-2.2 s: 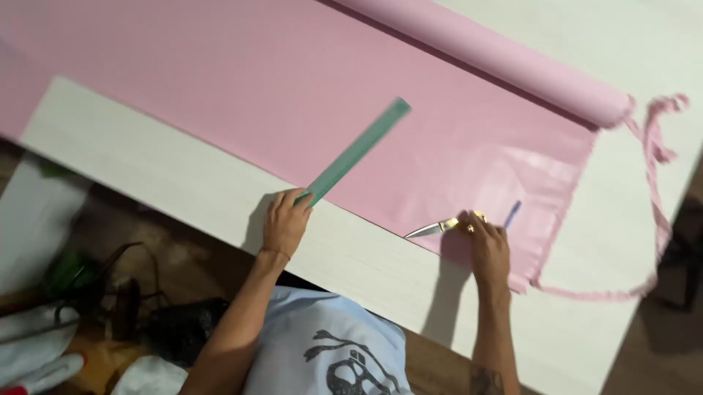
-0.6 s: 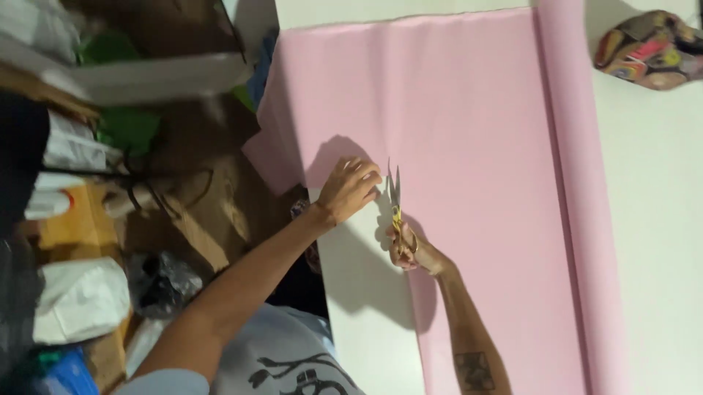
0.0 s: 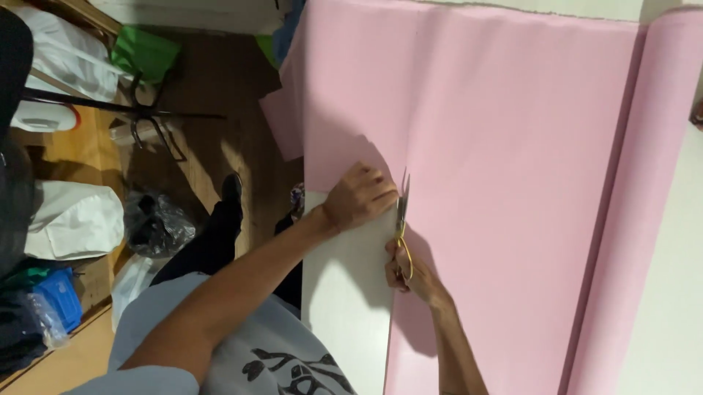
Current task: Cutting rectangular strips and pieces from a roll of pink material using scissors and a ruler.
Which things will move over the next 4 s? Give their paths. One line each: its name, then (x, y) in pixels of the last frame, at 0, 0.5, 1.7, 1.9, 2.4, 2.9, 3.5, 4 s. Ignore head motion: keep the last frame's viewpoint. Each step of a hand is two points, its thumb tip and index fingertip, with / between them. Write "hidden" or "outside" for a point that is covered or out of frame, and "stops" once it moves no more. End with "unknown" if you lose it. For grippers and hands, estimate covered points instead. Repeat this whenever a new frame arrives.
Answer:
gold-handled scissors: (401, 228) (406, 211) (410, 175) (406, 170) (402, 162) (402, 156) (411, 152) (390, 134)
rectangular piece of pink material: (351, 99) (348, 105) (349, 109) (348, 109) (346, 111) (350, 117) (360, 129) (359, 140)
left hand: (401, 199)/(393, 196) (397, 199)/(391, 197) (395, 206)/(386, 206) (394, 205)/(387, 207) (390, 207)/(384, 209) (392, 220)/(384, 222) (397, 240)/(385, 241) (394, 244)/(384, 246)
right hand: (408, 249)/(390, 259) (400, 242)/(392, 259) (404, 214)/(392, 234) (404, 207)/(398, 231) (405, 200)/(401, 225) (408, 189)/(408, 217) (418, 180)/(416, 210) (417, 164)/(412, 192)

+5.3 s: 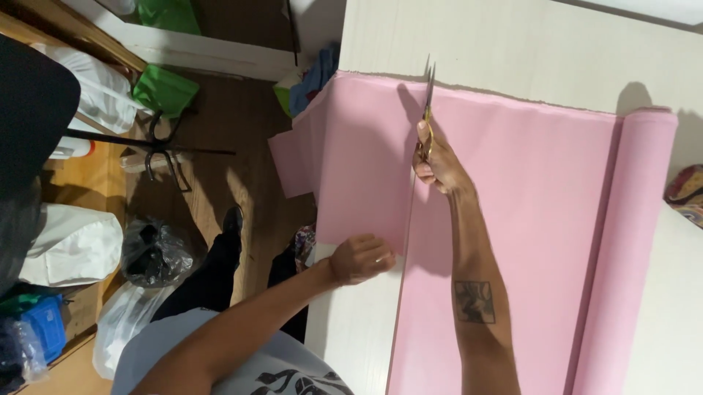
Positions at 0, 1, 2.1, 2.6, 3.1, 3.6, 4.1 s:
gold-handled scissors: (427, 115) (489, 270) outside stops
rectangular piece of pink material: (360, 162) (341, 185) (388, 287) (350, 353) outside outside outside
left hand: (395, 257)/(389, 260) (381, 269)/(380, 241) outside/(342, 394) outside outside (288, 365)/outside outside
right hand: (423, 122)/(414, 152) (478, 236)/(474, 231) (326, 370)/(381, 351) (375, 365)/(390, 363) outside outside outside

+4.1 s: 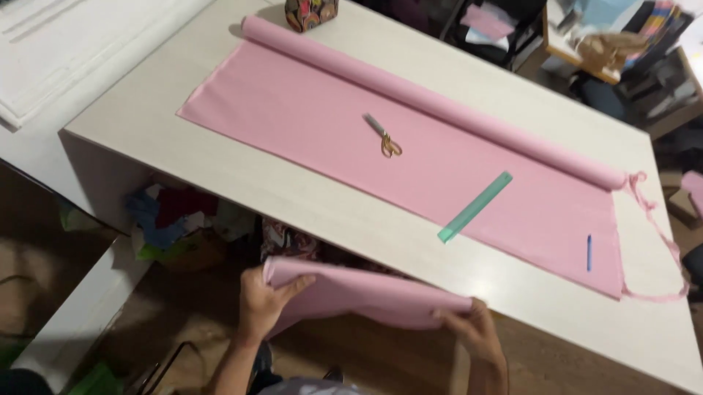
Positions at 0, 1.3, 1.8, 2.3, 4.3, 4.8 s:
rectangular piece of pink material: (362, 296) (368, 196) (436, 207) (409, 203) (94, 148) (93, 100)
left hand: (309, 278)/(301, 271) (376, 162)/(343, 97) (296, 253)/(300, 242) (265, 214)/(270, 213) (53, 118)/(57, 105) (80, 73)/(77, 78)

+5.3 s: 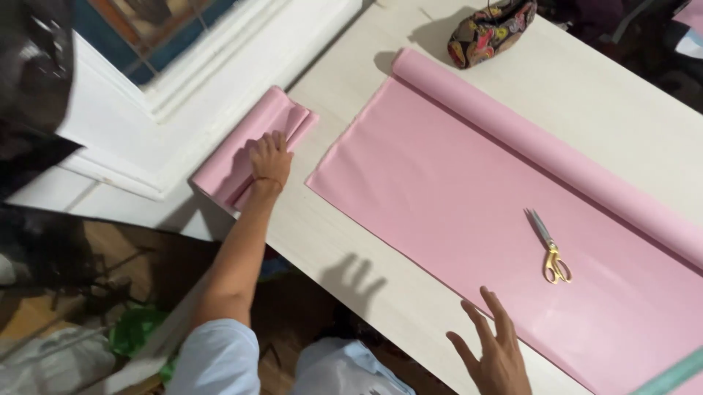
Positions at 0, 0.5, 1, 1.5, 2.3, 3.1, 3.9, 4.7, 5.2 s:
gold-handled scissors: (550, 249) (550, 249) (550, 249) (550, 249) (452, 217) (418, 242) outside outside outside
left hand: (293, 158)/(278, 135) (411, 237)/(414, 203) (569, 294)/(606, 273) (532, 340)/(564, 304) (472, 287)/(478, 260) (441, 273)/(433, 259) outside outside outside/(564, 375)
right hand: (450, 336)/(462, 300) (411, 361)/(435, 314) outside outside outside outside outside outside outside

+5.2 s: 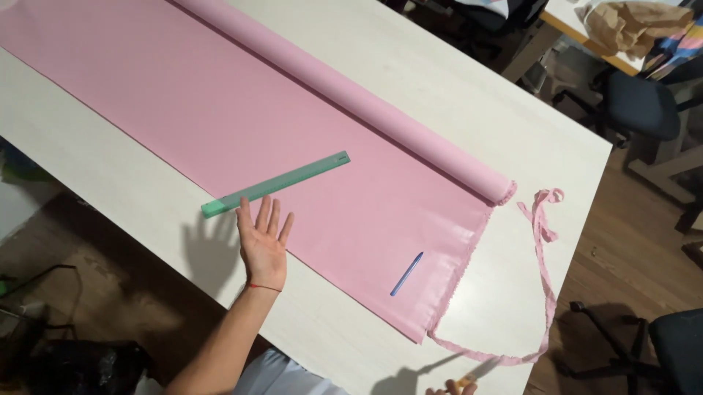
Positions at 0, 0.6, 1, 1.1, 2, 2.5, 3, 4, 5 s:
gold-handled scissors: (459, 386) (417, 357) (430, 387) (428, 384) (409, 394) (416, 366) (416, 365) (422, 353) (431, 340)
left hand: (241, 210)/(246, 194) (409, 335)/(423, 328) (412, 345)/(412, 337) (409, 343)/(408, 339) (412, 356)/(416, 354) stops
right hand: (471, 384)/(460, 382) (437, 360)/(403, 375) (446, 390)/outside (437, 390)/outside outside (413, 375)/(394, 394) (412, 373)/(396, 390) (419, 362)/(401, 377) (429, 346)/(402, 353)

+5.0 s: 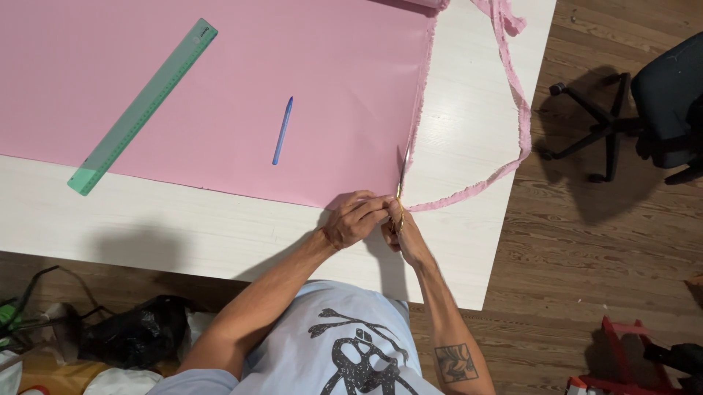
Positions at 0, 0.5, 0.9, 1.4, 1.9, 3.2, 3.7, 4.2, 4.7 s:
gold-handled scissors: (400, 192) (401, 187) (401, 181) (402, 179) (403, 176) (405, 166) (408, 166) stops
right hand: (398, 199)/(376, 211) (395, 198)/(377, 208) (401, 189)/(380, 209) (401, 189)/(388, 210) (403, 187)/(387, 208) (400, 174)/(390, 195) (400, 177)/(387, 190) (406, 166)/(384, 181) (403, 169)/(386, 177)

